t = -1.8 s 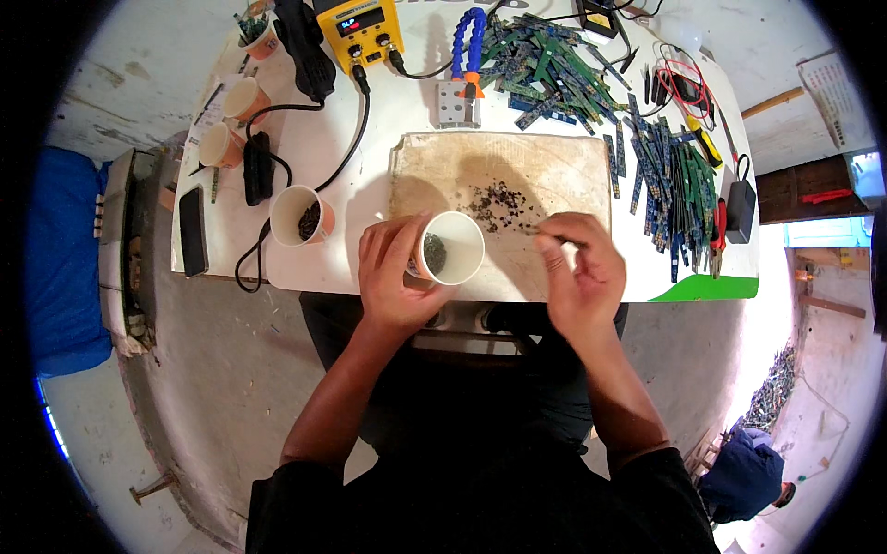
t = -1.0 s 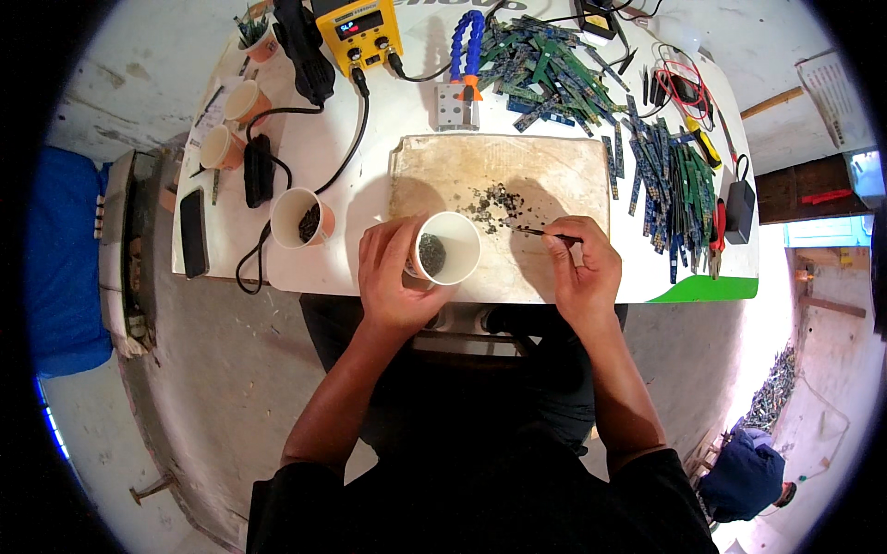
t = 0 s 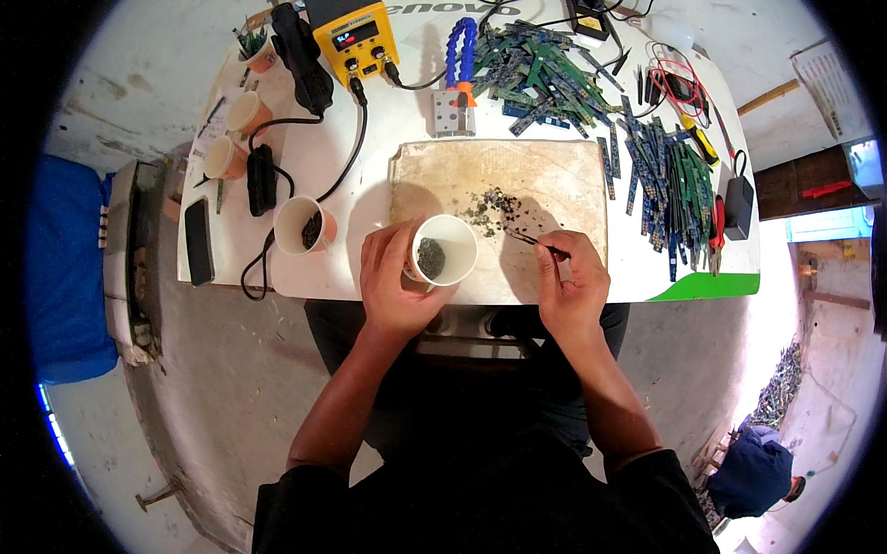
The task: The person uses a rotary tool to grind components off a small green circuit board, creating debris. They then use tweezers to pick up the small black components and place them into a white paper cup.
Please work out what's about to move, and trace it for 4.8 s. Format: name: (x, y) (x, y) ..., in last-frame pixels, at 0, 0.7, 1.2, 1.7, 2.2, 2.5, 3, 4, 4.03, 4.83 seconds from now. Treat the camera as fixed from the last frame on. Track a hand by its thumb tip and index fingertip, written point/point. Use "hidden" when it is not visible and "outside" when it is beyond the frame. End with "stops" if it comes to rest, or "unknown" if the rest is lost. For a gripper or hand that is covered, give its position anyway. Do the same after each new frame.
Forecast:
black tweezers: (538, 244) (548, 245) (566, 241) (565, 236) (561, 248) (582, 237) (574, 232) (521, 261) (546, 257) (588, 234)
right hand: (541, 249)/(545, 242) (545, 249)/(549, 242) (567, 243)/(571, 236) (565, 239)/(568, 234) (550, 247)/(552, 240) (583, 242)/(588, 235) (576, 237)/(580, 230) (520, 264)/(524, 255) (535, 259)/(540, 251) (586, 240)/(589, 234)

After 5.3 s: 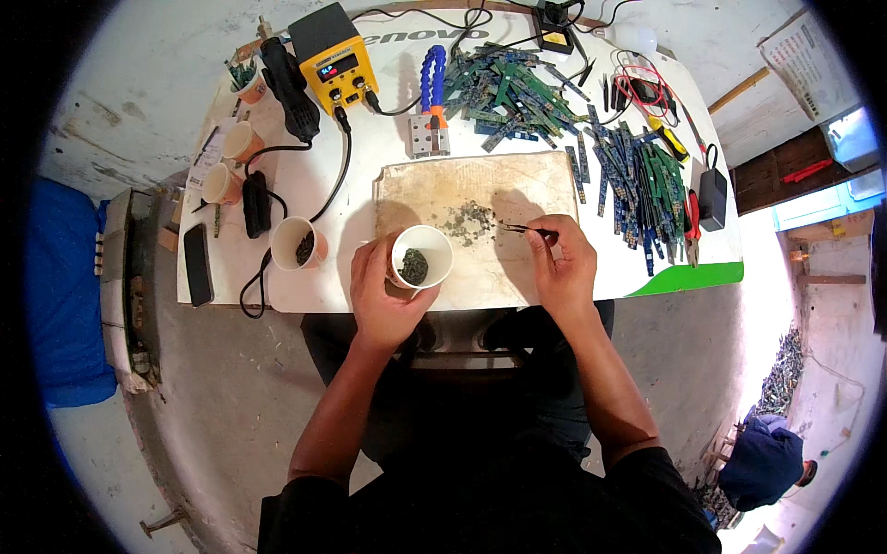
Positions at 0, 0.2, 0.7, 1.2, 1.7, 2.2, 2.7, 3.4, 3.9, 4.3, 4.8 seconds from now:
black tweezers: (532, 230) (531, 227) (534, 226) (534, 224) (531, 229) (525, 246) (522, 247) (478, 269) (525, 232) stops
right hand: (531, 233)/(534, 228) (532, 230)/(536, 226) (536, 230)/(540, 223) (537, 229)/(540, 223) (529, 234)/(533, 227) (525, 249)/(529, 242) (525, 250)/(527, 243) (491, 264)/(490, 255) (525, 235)/(530, 229) stops

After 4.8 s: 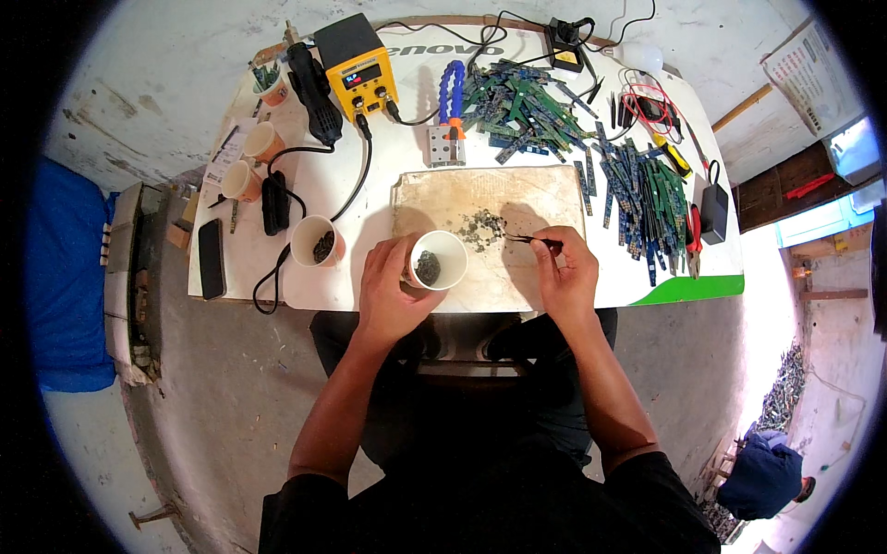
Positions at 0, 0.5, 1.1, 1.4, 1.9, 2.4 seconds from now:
right hand: (536, 243)/(540, 237) (515, 257)/(517, 248) (533, 232)/(537, 227) stops

